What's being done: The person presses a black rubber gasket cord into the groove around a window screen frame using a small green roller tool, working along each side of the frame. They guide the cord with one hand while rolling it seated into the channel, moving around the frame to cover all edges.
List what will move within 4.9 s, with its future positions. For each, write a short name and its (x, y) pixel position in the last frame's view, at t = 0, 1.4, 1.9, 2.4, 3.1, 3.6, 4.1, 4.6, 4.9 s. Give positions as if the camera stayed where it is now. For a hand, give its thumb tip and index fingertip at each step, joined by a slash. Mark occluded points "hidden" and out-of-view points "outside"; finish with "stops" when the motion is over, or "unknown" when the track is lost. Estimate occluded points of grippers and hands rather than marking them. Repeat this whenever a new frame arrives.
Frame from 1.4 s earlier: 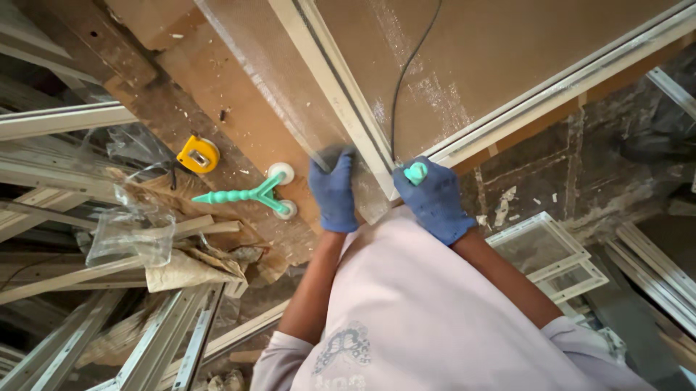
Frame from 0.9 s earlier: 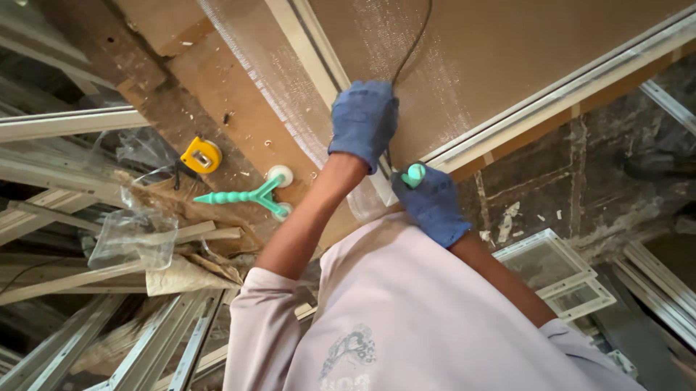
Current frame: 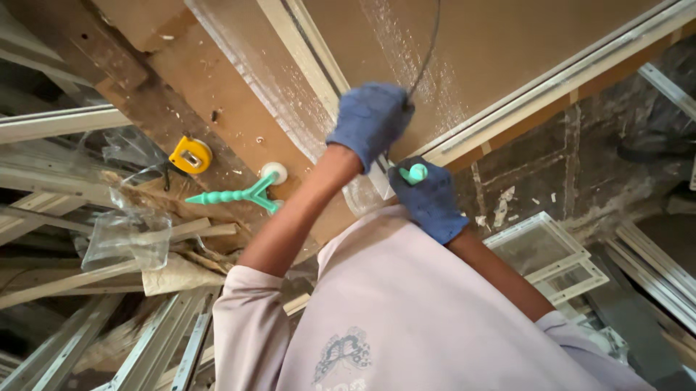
green spline roller tool: (414, 174) (405, 156) (411, 159) (409, 157) (406, 161) (402, 153) (404, 147) (403, 144) (415, 168)
black rubber gasket cord: (414, 87) (390, 70) (389, 45) (342, 48) stops
left hand: (408, 111)/(396, 111) (384, 88)/(371, 84) (391, 61)/(377, 56) (315, 118)/(270, 113) (323, 131)/(319, 125) (322, 131)/(317, 126) (378, 175)/(356, 153) (378, 176)/(367, 154) (376, 169)/(369, 161)
right hand: (392, 170)/(399, 172) (382, 149)/(388, 151) (386, 154)/(392, 156) (384, 151)/(393, 154) (383, 151)/(394, 155) (378, 142)/(389, 148) (379, 145)/(389, 151) (381, 144)/(386, 144) (395, 173)/(400, 176)

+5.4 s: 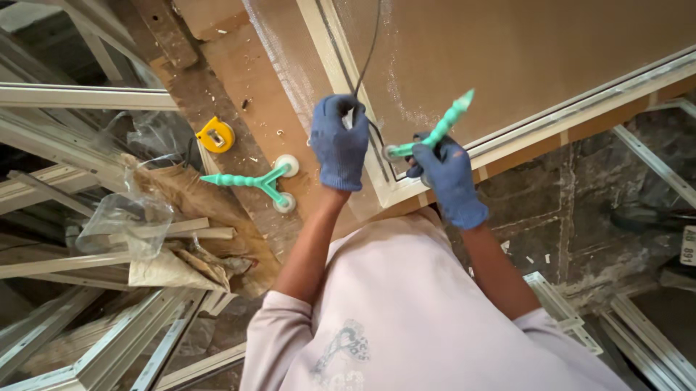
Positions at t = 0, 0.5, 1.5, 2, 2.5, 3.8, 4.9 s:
green spline roller tool: (437, 133) (454, 124) (408, 104) outside outside (397, 187) (388, 191)
black rubber gasket cord: (360, 81) (378, 68) (307, 132) (307, 132) (307, 132) (307, 132) (301, 58)
left hand: (361, 105)/(353, 102) (366, 88)/(360, 81) (399, 183)/(385, 149) (399, 191)/(383, 151) (397, 188)/(382, 149) (276, 113)/(299, 128) outside
right hand: (417, 148)/(416, 140) (431, 132)/(433, 126) (384, 122)/(396, 121) outside/(353, 7) outside (376, 199)/(371, 194) (373, 202)/(367, 196)

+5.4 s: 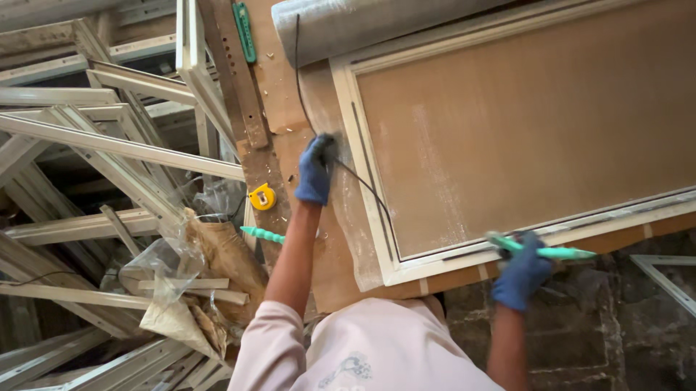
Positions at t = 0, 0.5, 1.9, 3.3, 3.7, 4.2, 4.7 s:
green spline roller tool: (538, 251) (594, 246) (621, 233) (415, 247) (412, 245) (402, 221) (398, 183)
black rubber gasket cord: (335, 160) (328, 171) (328, 171) (364, 140) (371, 148) (371, 144) (374, 122)
left hand: (321, 135)/(332, 129) (306, 196)/(335, 178) (330, 179)/(343, 165) (354, 105)/(350, 114) (373, 90)/(367, 93) (368, 89)/(362, 98) (384, 74)/(375, 70)
right hand: (530, 230)/(522, 234) (594, 223)/(604, 229) (623, 200)/(647, 203) (401, 241)/(409, 235) (398, 240)/(402, 235) (389, 212)/(393, 214) (383, 178)/(389, 186)

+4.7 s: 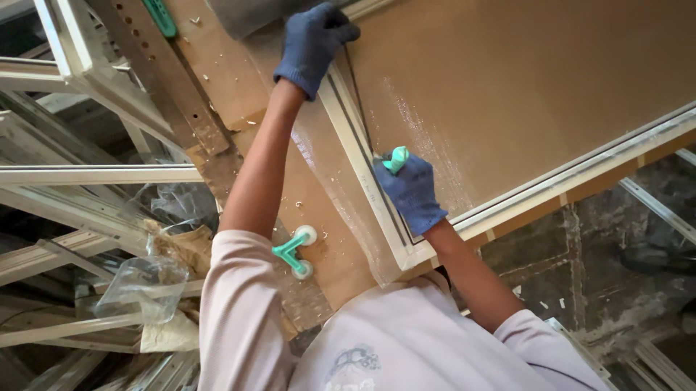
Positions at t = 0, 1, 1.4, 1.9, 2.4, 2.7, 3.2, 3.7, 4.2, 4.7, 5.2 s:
green spline roller tool: (395, 162) (375, 98) (374, 96) (375, 97) (369, 93) (372, 90) (375, 91) (374, 87) (359, 16) outside (348, 3)
black rubber gasket cord: (357, 96) (344, 45) (344, 45) (344, 45) (344, 45) (344, 36) (335, 45) (342, 57) (336, 30) (366, 79) (366, 79)
left hand: (357, 26)/(345, 21) (320, 33)/(283, 25) (298, 91)/(302, 79) (272, 33)/(274, 25) (319, 46)/(296, 35) (357, 38)/(346, 32) (339, 12)/(326, 4) (335, 12)/(326, 6) (334, 36)/(313, 17) (382, 131)/(363, 102) (382, 130)/(363, 101)
right hand: (377, 159)/(384, 166) (355, 104)/(365, 113) (353, 102)/(363, 105) (351, 99)/(362, 106) (350, 98)/(363, 109) (349, 94)/(364, 104) (351, 96)/(363, 106) (351, 92)/(362, 101) (326, 32)/(344, 48) (311, 6)/(330, 20) (314, 17)/(337, 37)

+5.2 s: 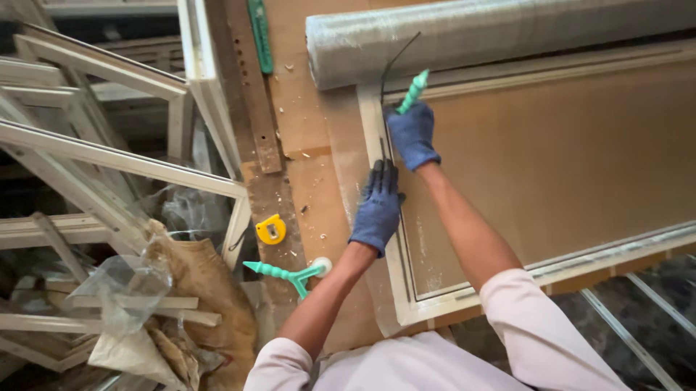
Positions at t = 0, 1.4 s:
green spline roller tool: (410, 96) (435, 294)
left hand: (403, 196)/(392, 169) (360, 264)/(353, 247)
right hand: (381, 98)/(393, 116) (415, 307)/(420, 304)

